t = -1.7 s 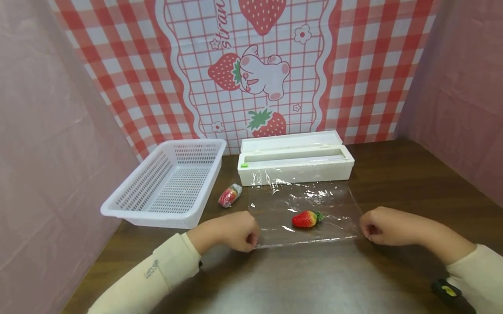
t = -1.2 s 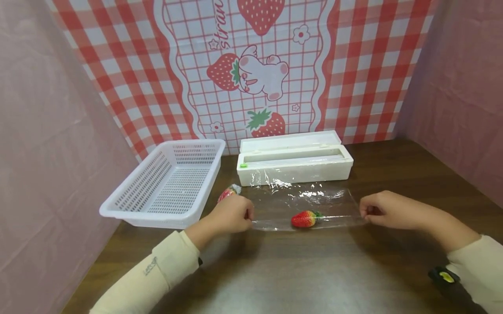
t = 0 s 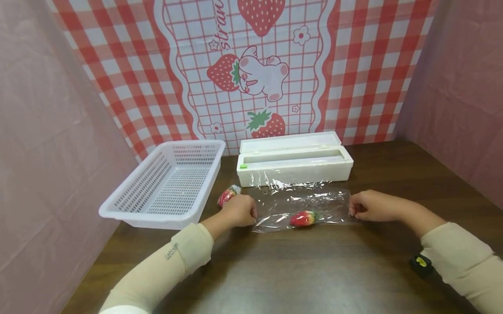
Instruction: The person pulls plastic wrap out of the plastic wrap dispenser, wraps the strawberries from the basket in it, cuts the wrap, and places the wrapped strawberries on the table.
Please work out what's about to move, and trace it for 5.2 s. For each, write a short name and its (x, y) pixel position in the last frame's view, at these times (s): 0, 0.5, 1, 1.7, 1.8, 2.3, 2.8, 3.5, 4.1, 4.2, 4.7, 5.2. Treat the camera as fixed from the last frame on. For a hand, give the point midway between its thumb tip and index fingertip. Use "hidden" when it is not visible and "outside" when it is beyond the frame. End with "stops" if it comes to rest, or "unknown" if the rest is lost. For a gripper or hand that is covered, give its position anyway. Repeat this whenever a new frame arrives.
red strawberry: (303, 219) (303, 219) (302, 220) (304, 219) (305, 218) (302, 210) (300, 206) (300, 204) (297, 193) (298, 193) (297, 190) (294, 190)
clear plastic wrap sheet: (302, 208) (303, 209) (302, 206) (304, 203) (304, 202) (302, 201) (302, 201) (301, 198) (299, 193) (299, 192) (296, 191) (287, 191)
left hand: (257, 219) (258, 222) (289, 221) (298, 219) (298, 218) (297, 207) (297, 198) (294, 203) (294, 193) (293, 192) (291, 190) (286, 186)
right hand: (358, 215) (368, 218) (331, 214) (324, 217) (324, 216) (321, 207) (320, 199) (319, 202) (315, 192) (315, 189) (307, 188) (306, 189)

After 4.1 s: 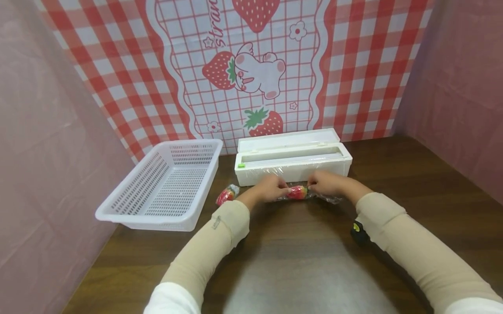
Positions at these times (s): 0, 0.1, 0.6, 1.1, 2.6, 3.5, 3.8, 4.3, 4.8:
clear plastic wrap sheet: (298, 191) (298, 190) (295, 189) (286, 190) (269, 190) stops
left hand: (293, 192) (292, 191) (289, 188) (285, 185) (250, 168) stops
right hand: (314, 190) (314, 187) (306, 186) (305, 187) (255, 162) (248, 169) (249, 170) (251, 167) (256, 167)

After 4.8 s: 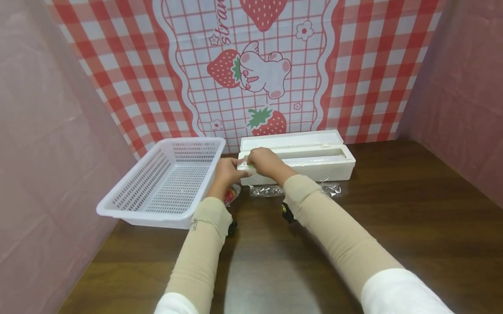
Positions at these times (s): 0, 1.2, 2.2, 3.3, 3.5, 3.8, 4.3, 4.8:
green slide cutter of the dispenser: (249, 164) (258, 164) (262, 164) (265, 163) (268, 163) (271, 164) (276, 164) (280, 163)
right hand: (258, 166) (264, 164) (267, 164) (270, 164) (273, 164) (276, 164) (280, 163) (285, 163)

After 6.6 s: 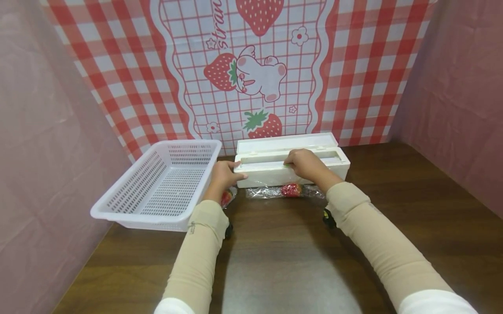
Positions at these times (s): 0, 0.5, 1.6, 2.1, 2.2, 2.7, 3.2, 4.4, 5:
green slide cutter of the dispenser: (288, 164) (289, 164) (294, 164) (298, 163) (298, 163) (302, 163) (307, 163) (315, 162) (318, 161)
right hand: (291, 165) (292, 165) (297, 164) (301, 164) (302, 164) (306, 164) (310, 164) (319, 163) (322, 163)

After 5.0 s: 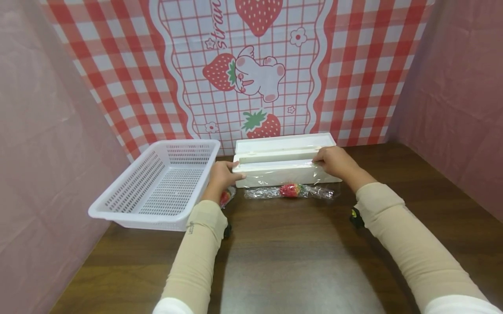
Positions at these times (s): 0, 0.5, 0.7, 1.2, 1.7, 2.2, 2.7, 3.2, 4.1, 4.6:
clear plastic wrap sheet: (289, 191) (289, 191) (289, 191) (289, 191) (289, 191) (289, 191) (289, 191) (289, 191) (289, 188) (278, 190)
green slide cutter of the dispenser: (316, 161) (317, 162) (317, 162) (321, 161) (326, 161) (331, 160) (335, 160) (343, 160) stops
right hand: (320, 163) (320, 163) (321, 162) (323, 163) (330, 162) (335, 162) (337, 162) (344, 161) (318, 176) (293, 190)

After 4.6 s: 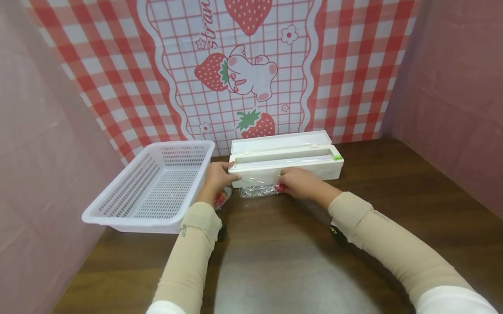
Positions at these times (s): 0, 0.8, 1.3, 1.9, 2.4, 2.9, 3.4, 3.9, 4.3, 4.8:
red strawberry: (281, 188) (287, 199) (292, 205) (294, 202) (293, 202) (294, 204) (291, 201) stops
clear plastic wrap sheet: (273, 189) (276, 197) (279, 200) (293, 200) (292, 202) (292, 205) (284, 203) (289, 198) (289, 199) (298, 198)
left hand: (243, 169) (243, 173) (256, 168) (292, 207) (292, 205) (291, 202) (285, 191) (285, 198) (273, 204) (289, 198)
right hand: (288, 188) (293, 200) (298, 204) (306, 202) (306, 203) (303, 201) (301, 195) (312, 192) (322, 196) (337, 190)

